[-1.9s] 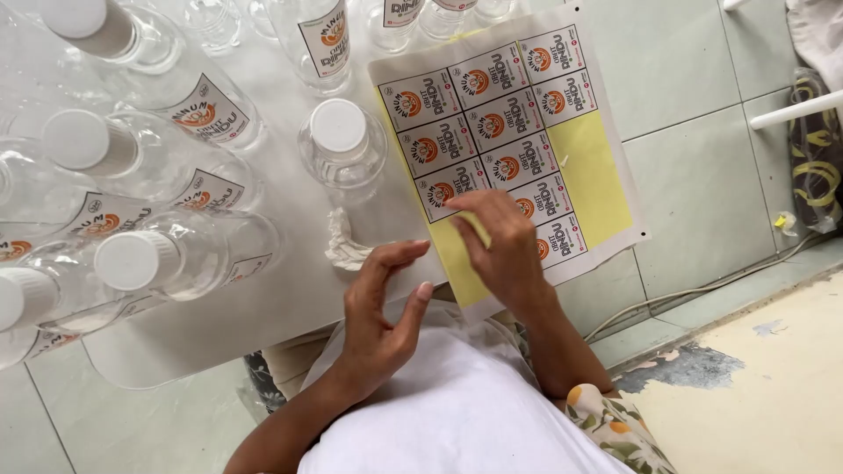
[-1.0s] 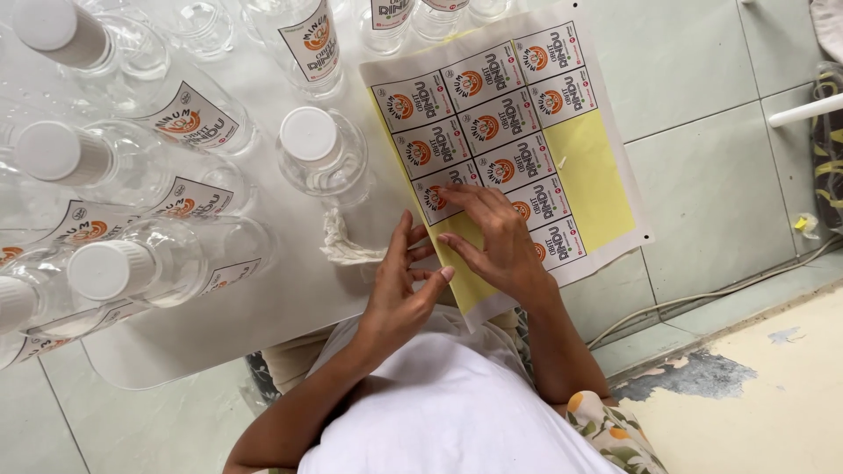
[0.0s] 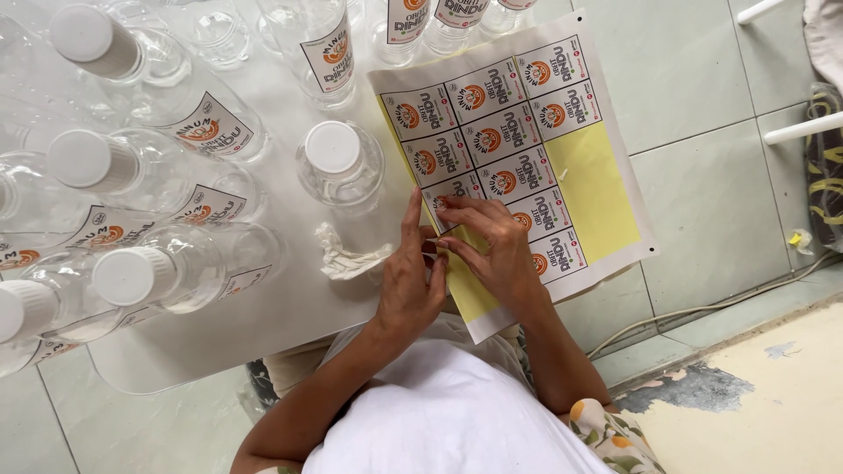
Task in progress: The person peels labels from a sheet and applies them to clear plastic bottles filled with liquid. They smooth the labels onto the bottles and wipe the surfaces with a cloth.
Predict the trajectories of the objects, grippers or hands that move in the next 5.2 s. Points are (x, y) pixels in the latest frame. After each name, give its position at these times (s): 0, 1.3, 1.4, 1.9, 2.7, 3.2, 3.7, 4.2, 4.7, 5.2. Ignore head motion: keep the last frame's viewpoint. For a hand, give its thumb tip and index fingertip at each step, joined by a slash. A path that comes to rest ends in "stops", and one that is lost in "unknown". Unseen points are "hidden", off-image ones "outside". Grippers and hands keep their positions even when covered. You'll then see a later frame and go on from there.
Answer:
white sticker label with orange logo: (454, 199) (455, 199) (456, 199) (461, 201) (463, 201) (454, 212) (481, 212) (427, 237) (408, 251) (406, 272)
left hand: (442, 259)/(411, 192) (439, 262)/(414, 198) (437, 261)/(413, 196) (436, 260)/(407, 193) (437, 260)/(407, 199) (444, 263)/(412, 207) (431, 267)/(419, 254) (405, 334)/(425, 265) (388, 305)/(370, 274) (379, 302)/(371, 276)
right hand: (437, 237)/(435, 212) (457, 216)/(449, 220) (465, 214)/(457, 219) (475, 209)/(472, 219) (481, 207)/(480, 219) (477, 217)/(469, 225) (525, 225)/(513, 222) (423, 303)/(421, 282) (465, 284)/(450, 287) (449, 250)/(447, 235)

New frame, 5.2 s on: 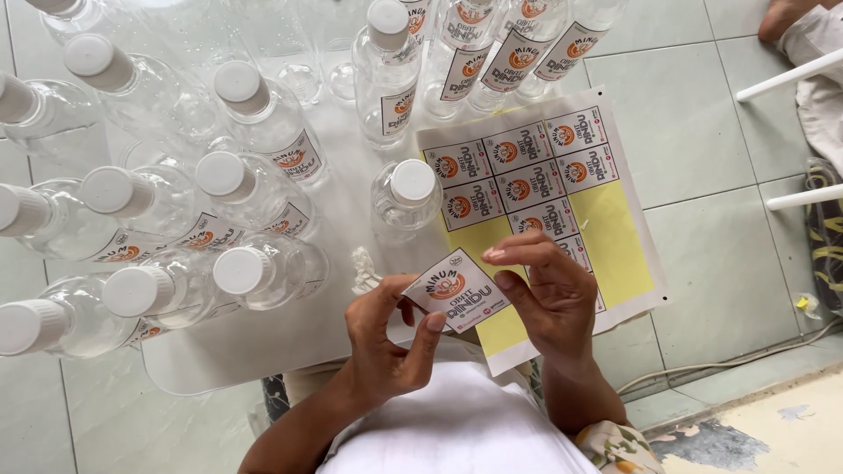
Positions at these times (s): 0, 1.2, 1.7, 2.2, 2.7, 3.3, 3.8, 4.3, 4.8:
clear plastic bottle with white cap: (406, 199) (406, 199) (406, 199) (406, 199) (410, 187) (407, 178) (418, 182) (433, 173) (415, 192)
white sticker label with orange logo: (456, 291) (472, 272) (498, 225) (518, 202) (550, 199) (573, 203) (541, 221) (532, 221) (539, 226)
left hand: (437, 313)/(428, 291) (461, 287)/(447, 246) (441, 275)/(361, 224) (426, 228)/(338, 191) (445, 225)/(376, 154) (371, 189)/(417, 137) (372, 196)/(415, 145) (413, 215)/(426, 147) (361, 239)/(454, 174)
right hand: (497, 274)/(496, 260) (498, 264)/(511, 283) (528, 212)/(544, 223) (542, 205)/(553, 196) (577, 202)/(589, 198) (583, 221)/(608, 208) (542, 241)/(569, 220) (528, 249)/(553, 208) (533, 250)/(562, 206)

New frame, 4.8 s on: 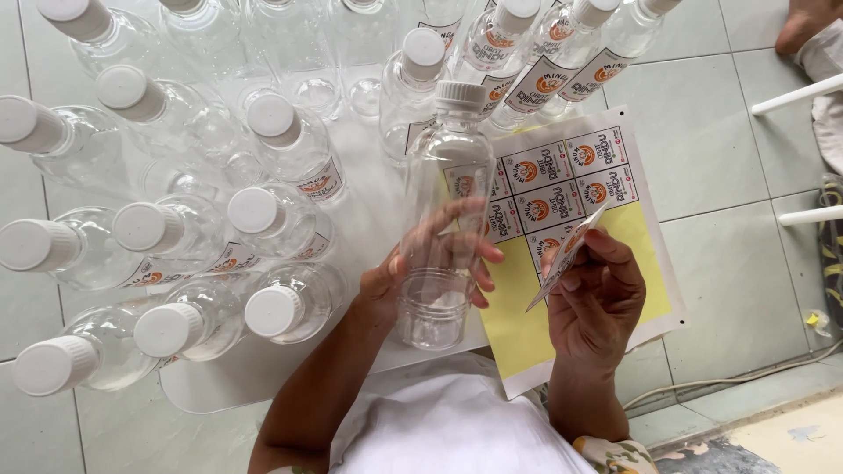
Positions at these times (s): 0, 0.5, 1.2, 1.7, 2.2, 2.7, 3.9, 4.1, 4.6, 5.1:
clear plastic bottle with white cap: (445, 221) (446, 223) (480, 214) (466, 201) (475, 201) (474, 199) (471, 196) (470, 196) (466, 196) (461, 197)
white sticker label with orange logo: (568, 255) (574, 259) (569, 257) (530, 241) (505, 234) (495, 231) (488, 224) (488, 224) (485, 221) (481, 219)
left hand: (391, 271)/(483, 202) (385, 274)/(483, 224) (467, 252)/(473, 194) (424, 243)/(452, 185) (440, 249)/(462, 180) (444, 252)/(460, 180) (470, 260)/(452, 175) (475, 260)/(452, 177) (475, 254)/(450, 175) (469, 251)/(447, 178)
right hand: (561, 280)/(593, 237) (566, 281)/(600, 240) (561, 281)/(595, 238) (532, 265)/(565, 225) (508, 260)/(538, 219) (502, 257)/(528, 219) (498, 252)/(518, 220) (497, 252)/(518, 220) (497, 255)/(516, 222) (501, 261)/(524, 225)

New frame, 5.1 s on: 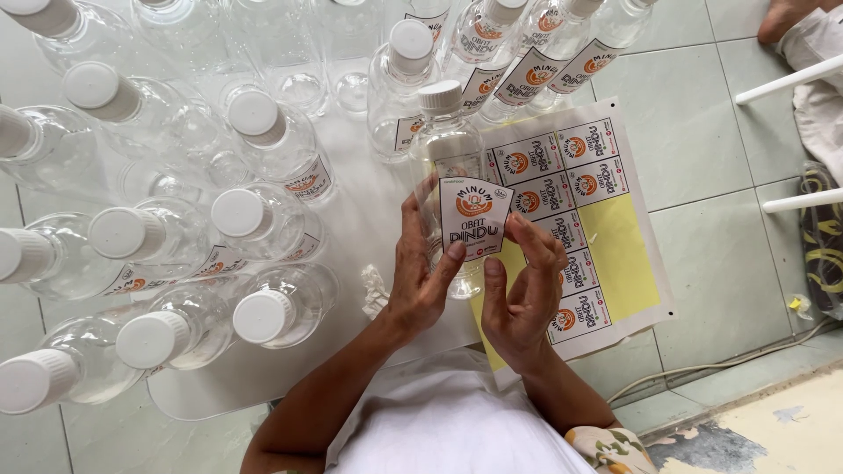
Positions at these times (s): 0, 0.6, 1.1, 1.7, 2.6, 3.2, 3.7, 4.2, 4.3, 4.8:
clear plastic bottle with white cap: (452, 196) (444, 196) (441, 195) (435, 195) (459, 200) (459, 200) (464, 202) stops
white sticker label with orange logo: (473, 217) (459, 221) (460, 220) (453, 220) (473, 232) stops
left hand: (462, 250)/(437, 176) (450, 249)/(429, 177) (447, 247)/(429, 175) (432, 232)/(417, 169) (447, 255)/(438, 185) (423, 271)/(440, 187) (431, 286)/(441, 184) (427, 256)/(445, 181) (426, 259)/(444, 189) (424, 255)/(448, 183)
right hand: (493, 259)/(516, 222) (500, 264)/(543, 235) (475, 278)/(536, 247) (462, 295)/(500, 222) (440, 308)/(462, 225) (435, 318)/(462, 214) (436, 313)/(462, 203) (437, 310)/(464, 193) (445, 311)/(478, 195) (455, 305)/(495, 189)

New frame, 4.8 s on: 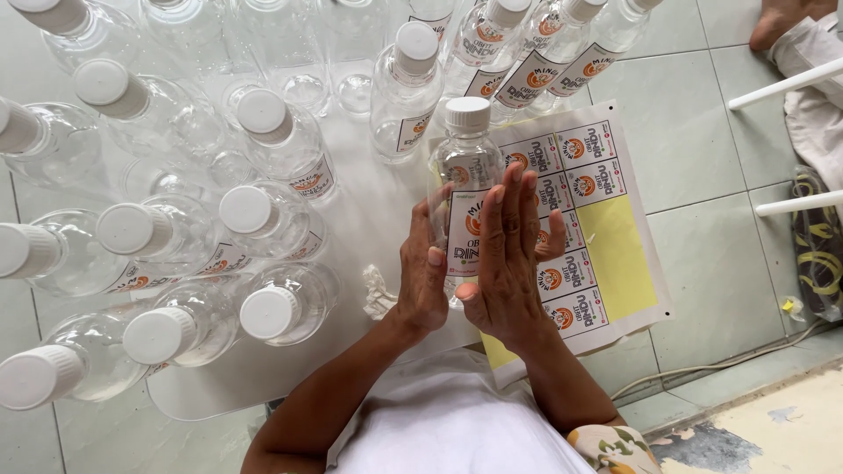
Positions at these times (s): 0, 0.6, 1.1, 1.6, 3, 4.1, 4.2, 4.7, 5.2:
clear plastic bottle with white cap: (468, 204) (456, 198) (422, 195) (450, 203) (459, 205) (454, 198) (462, 200) (477, 208) (471, 204)
white sticker label with orange logo: (476, 233) (465, 227) (431, 215) (454, 229) (463, 230) (459, 214) (467, 218) (480, 229) (481, 219)
left hand: (428, 253)/(451, 182) (424, 256)/(440, 182) (397, 232)/(416, 169) (425, 250)/(447, 181) (416, 249)/(455, 193) (399, 236)/(453, 177) (401, 235)/(459, 176) (423, 249)/(468, 186) (410, 247)/(459, 175)
right hand: (458, 302)/(497, 188) (436, 310)/(474, 209) (442, 343)/(466, 248) (455, 306)/(482, 194) (466, 277)/(494, 170) (446, 323)/(434, 242) (459, 329)/(447, 242) (470, 264)/(480, 171) (448, 310)/(434, 238)

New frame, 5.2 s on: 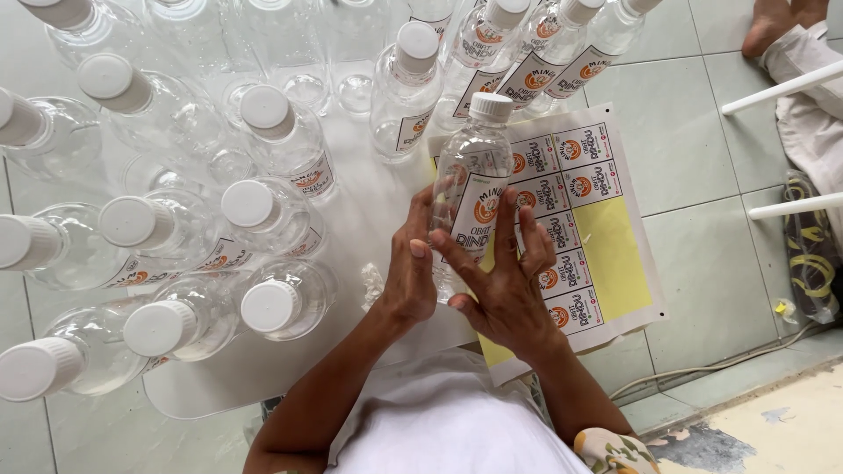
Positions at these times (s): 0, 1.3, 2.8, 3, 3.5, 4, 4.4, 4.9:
clear plastic bottle with white cap: (470, 201) (481, 206) (472, 211) (476, 218) (469, 209) (477, 216) stops
left hand: (410, 243)/(458, 173) (418, 247)/(471, 181) (432, 217)/(469, 210) (437, 220)/(475, 216) (430, 212)/(471, 204) (437, 218)/(472, 212) (433, 218)/(465, 209) (420, 214)/(472, 204)
right hand: (446, 307)/(433, 236) (470, 334)/(436, 271) (518, 323)/(478, 243) (524, 253)/(506, 170) (487, 336)/(444, 268) (513, 274)/(489, 198) (516, 332)/(468, 266) (509, 271)/(504, 181)

